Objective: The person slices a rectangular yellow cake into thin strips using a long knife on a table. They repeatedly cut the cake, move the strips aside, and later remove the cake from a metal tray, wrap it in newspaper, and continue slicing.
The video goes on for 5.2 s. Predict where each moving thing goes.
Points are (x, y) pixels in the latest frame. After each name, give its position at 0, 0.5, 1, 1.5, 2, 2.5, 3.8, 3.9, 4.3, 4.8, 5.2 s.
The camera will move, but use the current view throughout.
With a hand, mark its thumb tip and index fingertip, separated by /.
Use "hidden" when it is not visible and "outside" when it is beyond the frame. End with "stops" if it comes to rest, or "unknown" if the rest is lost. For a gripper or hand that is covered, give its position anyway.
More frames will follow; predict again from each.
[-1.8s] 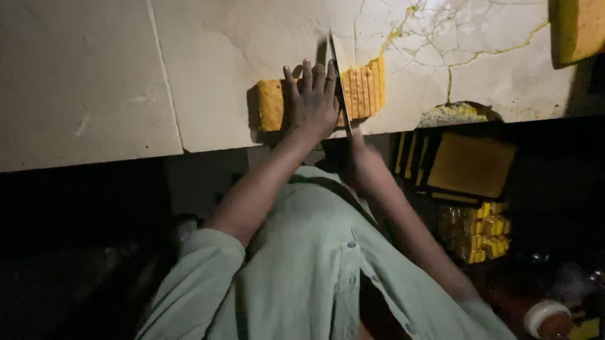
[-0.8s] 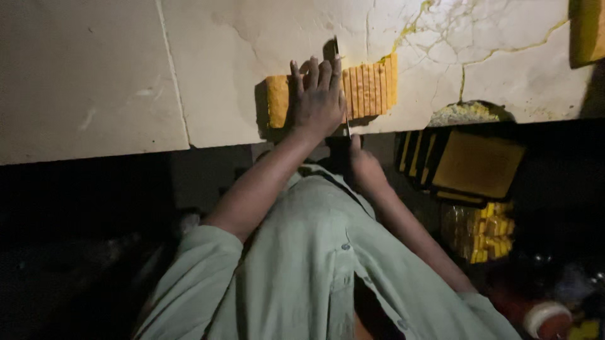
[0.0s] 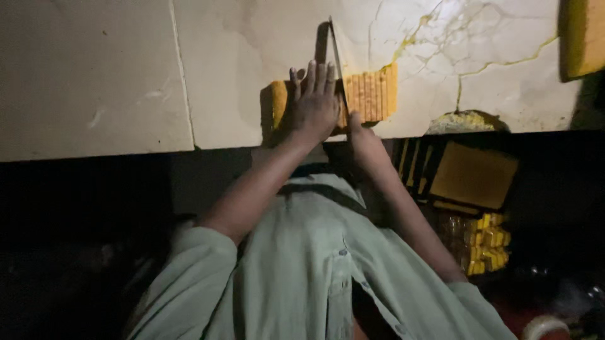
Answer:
long knife: (341, 80) (347, 137) (344, 134) (325, 59) (329, 91) (338, 139) (324, 134) (331, 145) (307, 64) (312, 101) (320, 141)
left hand: (336, 96)/(331, 63) (335, 101)/(328, 67) (329, 101)/(324, 67) (319, 97)/(320, 68) (325, 97)/(314, 63) (323, 100)/(314, 65) (311, 99)/(307, 66) (311, 100)/(306, 67) (301, 92)/(295, 60) (303, 95)/(297, 63) (301, 96)/(296, 67)
right hand: (344, 126)/(351, 128) (358, 185)/(362, 167) (342, 189)/(356, 151) (343, 98)/(333, 122) (333, 155)/(344, 127) (343, 190)/(347, 164) (317, 192)/(332, 160) (334, 208)/(343, 174) (318, 113)/(319, 123) (318, 168)/(327, 130) (314, 206)/(335, 159)

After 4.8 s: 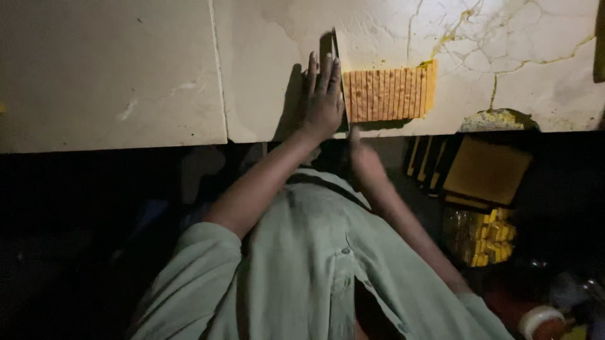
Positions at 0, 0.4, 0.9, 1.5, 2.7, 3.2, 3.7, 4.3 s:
long knife: (343, 94) (353, 136) (331, 55) (333, 61) (331, 117) (321, 79) (327, 126) (350, 70)
left hand: (337, 89)/(336, 56) (334, 90)/(333, 59) (324, 84)/(325, 52) (324, 84)/(321, 54) (322, 93)/(315, 58) (313, 92)/(306, 62) (314, 100)/(311, 71) (297, 90)/(289, 58)
right hand: (346, 162)/(357, 124) (346, 201)/(367, 155) (324, 114)/(342, 108) (336, 114)/(344, 115) (335, 173)/(341, 149) (309, 142)/(321, 121) (318, 196)/(337, 165) (341, 151)/(357, 118)

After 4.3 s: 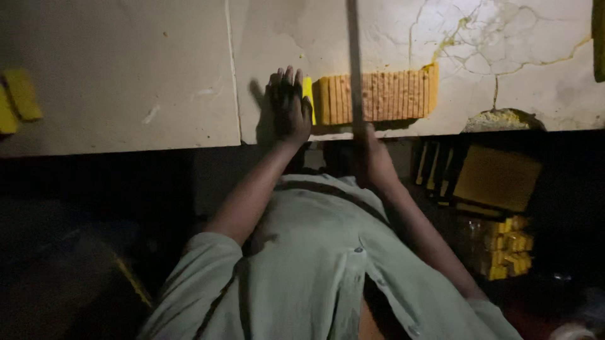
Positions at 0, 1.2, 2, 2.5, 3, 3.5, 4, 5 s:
long knife: (356, 76) (312, 29) (229, 45) outside (470, 153) (555, 163) (557, 147) (433, 124)
yellow cake loaf with browned top: (378, 96) (272, 81) outside stops
golden yellow cake loaf: (599, 42) (599, 42) (599, 42) (599, 42) (599, 42) (599, 42) (568, 20) (353, 104)
left hand: (307, 97)/(299, 67) (244, 113)/(219, 85) (53, 19)/outside (282, 113)/(261, 86) (452, 131)/(473, 105) outside (571, 46)/outside (393, 125)/(406, 72)
right hand: (350, 153)/(365, 121) (331, 81)/(331, 69) (281, 71)/(275, 48) (503, 47)/(506, 43) (477, 193)/(487, 185) (542, 187)/(553, 188) (546, 175)/(554, 176) (436, 175)/(442, 158)

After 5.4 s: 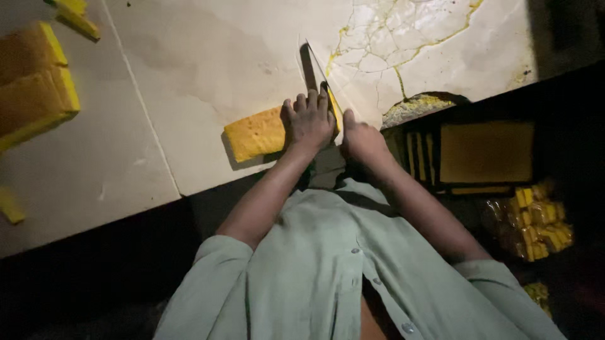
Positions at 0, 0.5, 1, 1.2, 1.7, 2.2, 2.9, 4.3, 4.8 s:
long knife: (329, 90) (343, 133) (385, 144) (360, 145) (340, 121) (323, 83) (318, 80) (309, 89) (318, 97)
thin yellow cake end piece: hidden (334, 103) (332, 63) hidden hidden hidden hidden hidden hidden
left hand: (329, 114)/(321, 88) (331, 114)/(319, 83) (337, 116)/(338, 98) (322, 105)/(313, 81) (328, 108)/(316, 83) (327, 107)/(314, 82) (323, 107)/(309, 81) (313, 111)/(303, 89) (313, 112)/(299, 86)
right hand: (348, 138)/(351, 120) (356, 195)/(365, 166) (389, 190)/(396, 177) (381, 194)/(383, 171) (360, 173)/(360, 141) (340, 144)/(345, 116) (331, 139)/(342, 117) (323, 137)/(329, 124) (338, 152)/(341, 123)

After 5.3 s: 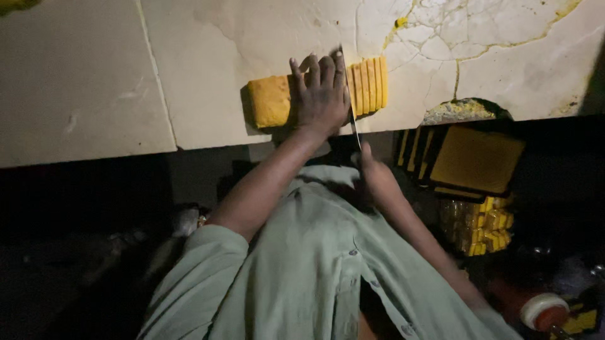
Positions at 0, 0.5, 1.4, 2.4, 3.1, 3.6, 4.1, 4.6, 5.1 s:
long knife: (353, 113) (356, 130) (344, 108) (326, 58) (323, 70) (323, 57) (326, 104) (340, 138) (306, 63)
left hand: (343, 90)/(336, 56) (339, 90)/(332, 55) (335, 91)/(326, 55) (322, 86)/(317, 56) (318, 84)/(312, 56) (318, 82)/(309, 50) (318, 90)/(308, 54) (313, 90)/(304, 55) (306, 84)/(299, 50)
right hand: (358, 179)/(367, 143) (364, 181)/(364, 152) (355, 172)/(361, 143) (329, 134)/(342, 107) (329, 139)/(343, 106) (333, 101)/(329, 114) (341, 168)/(348, 138) (347, 199)/(354, 161) (303, 138)/(322, 97)

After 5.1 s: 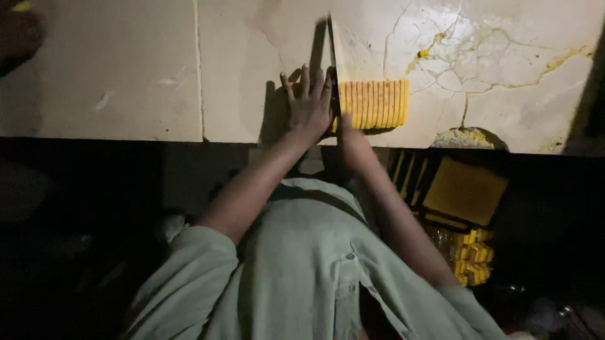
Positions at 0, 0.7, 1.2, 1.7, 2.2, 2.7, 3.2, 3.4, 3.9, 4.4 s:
long knife: (337, 80) (330, 76) (330, 92) (338, 146) (322, 106) (321, 70) (320, 115) (316, 68) (316, 111) (328, 151)
left hand: (330, 100)/(329, 69) (323, 91)/(321, 64) (325, 99)/(320, 66) (324, 106)/(320, 73) (318, 102)/(315, 70) (313, 96)/(314, 64) (314, 102)/(309, 70) (306, 96)/(309, 67) (309, 102)/(303, 68) (307, 102)/(301, 70)
right hand: (324, 148)/(345, 112) (343, 106)/(322, 129) (329, 152)/(341, 127) (337, 198)/(349, 182) (322, 161)/(334, 132) (324, 133)/(331, 113) (324, 158)/(331, 166) (314, 143)/(327, 121) (321, 168)/(329, 135) (337, 205)/(340, 183)

